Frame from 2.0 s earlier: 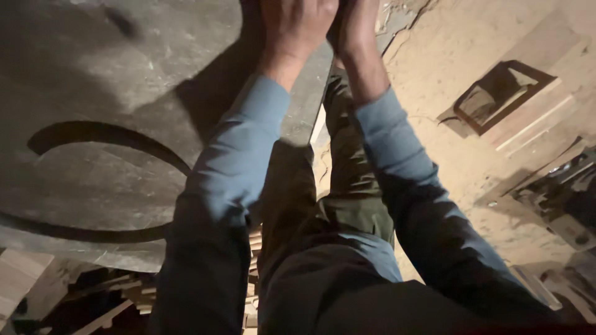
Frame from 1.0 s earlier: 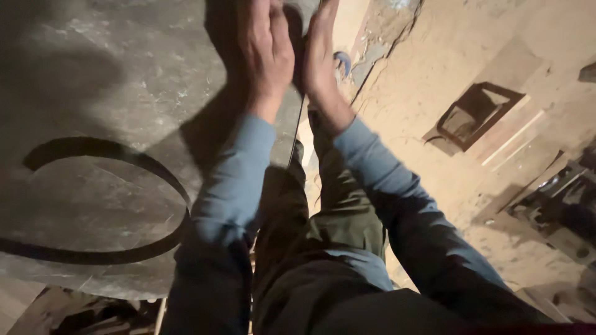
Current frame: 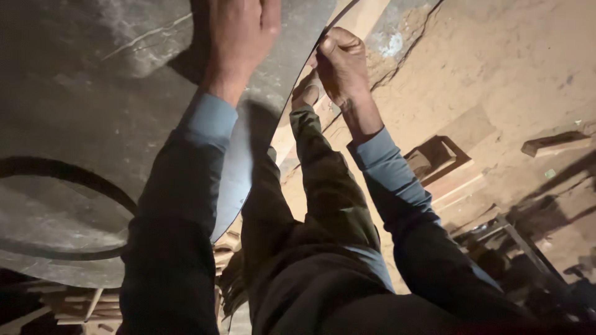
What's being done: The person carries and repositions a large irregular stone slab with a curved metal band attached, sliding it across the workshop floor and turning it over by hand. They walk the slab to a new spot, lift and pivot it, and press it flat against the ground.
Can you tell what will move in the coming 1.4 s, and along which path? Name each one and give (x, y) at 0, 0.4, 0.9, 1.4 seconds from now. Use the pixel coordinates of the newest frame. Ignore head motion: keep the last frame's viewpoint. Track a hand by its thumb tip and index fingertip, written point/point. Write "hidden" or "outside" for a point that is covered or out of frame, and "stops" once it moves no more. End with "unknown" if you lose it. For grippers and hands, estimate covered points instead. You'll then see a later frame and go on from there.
long thin dark edge-banding strip: (321, 39) (323, 34) (331, 21) (331, 10)
right hand: (327, 40)/(321, 43) (325, 36)/(322, 46) (330, 28)/(319, 32) outside/(332, 3)

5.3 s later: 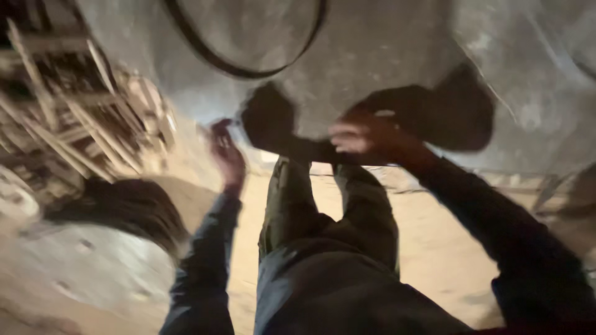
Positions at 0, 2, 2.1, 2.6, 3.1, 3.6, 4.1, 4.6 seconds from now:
long thin dark edge-banding strip: (250, 145) (464, 158) (483, 166) (562, 178) (559, 182) (561, 171) (557, 170) (569, 166)
left hand: (230, 137)/(231, 123) (463, 163)/(466, 142) (473, 171)/(482, 156) (536, 186)/(541, 186) (520, 172)/(528, 172) (509, 174)/(516, 173) (506, 176)/(508, 174) (518, 178)/(519, 175)
right hand: (343, 151)/(338, 142) (348, 138)/(347, 128) (373, 146)/(373, 135) (533, 210)/(526, 206) (550, 179)/(548, 170) (562, 173)/(553, 163) (557, 174)/(552, 166) (583, 170)/(577, 153)

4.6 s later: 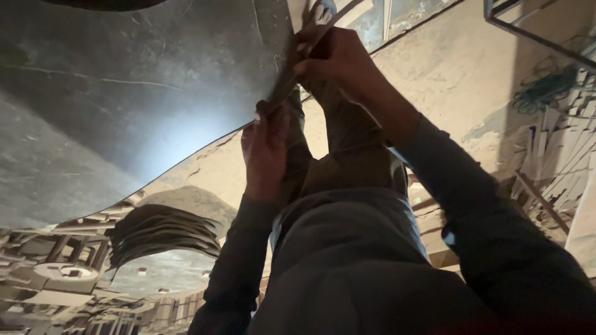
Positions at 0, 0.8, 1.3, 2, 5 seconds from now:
long thin dark edge-banding strip: (300, 63) (315, 46) (312, 62) (310, 67) (282, 109)
left hand: (255, 116)/(266, 104) (268, 87)/(276, 72) (275, 71)/(284, 68) (275, 85)/(289, 72) unknown
right hand: (300, 70)/(296, 43) (318, 60)/(310, 54) (318, 60)/(317, 54) (312, 48)/(301, 43) (220, 143)/(213, 129)

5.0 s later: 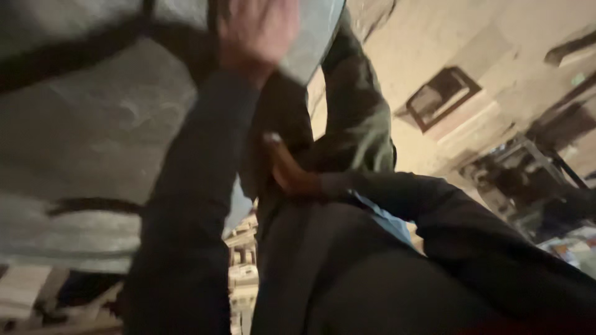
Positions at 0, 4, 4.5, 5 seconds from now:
long thin dark edge-banding strip: (326, 54) (360, 1) outside outside
right hand: (280, 125)/(269, 114) (380, 33)/outside outside outside

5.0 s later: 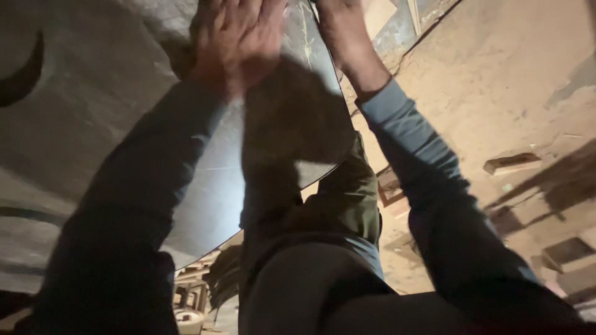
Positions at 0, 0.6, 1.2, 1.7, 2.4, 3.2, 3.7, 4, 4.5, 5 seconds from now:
long thin dark edge-banding strip: (326, 45) (321, 33) outside outside outside (354, 101) (364, 113) (341, 147) (379, 89) (212, 228)
left hand: (269, 19)/outside (275, 6)/outside (278, 2)/outside (284, 7)/outside (281, 9)/outside unknown
right hand: (304, 4)/outside (308, 3)/(310, 3) outside/(306, 7) outside outside (333, 43)/(327, 25) (380, 124)/(367, 96) (325, 150)/(313, 138) (325, 136)/(322, 136) (211, 150)/(173, 149)

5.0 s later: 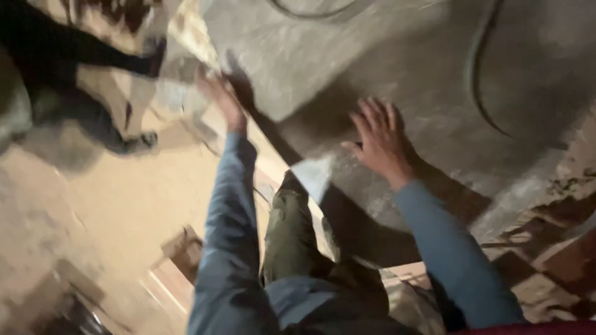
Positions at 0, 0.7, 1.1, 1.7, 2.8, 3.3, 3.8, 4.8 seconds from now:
long thin dark edge-banding strip: (244, 112) (267, 128) (260, 147) (238, 127) (313, 196) (351, 230) (256, 160) (338, 214)
left hand: (213, 70)/(200, 59) (270, 104)/(271, 113) (270, 118)/(280, 128) (249, 98)/(228, 90) (332, 180)/(300, 174) (370, 232)/(344, 221) (263, 128)/(237, 121) (345, 204)/(319, 196)
right hand: (345, 144)/(355, 112) (350, 131)/(359, 102) (344, 133)/(350, 106) (340, 132)/(333, 105) (327, 114)/(339, 105) unknown

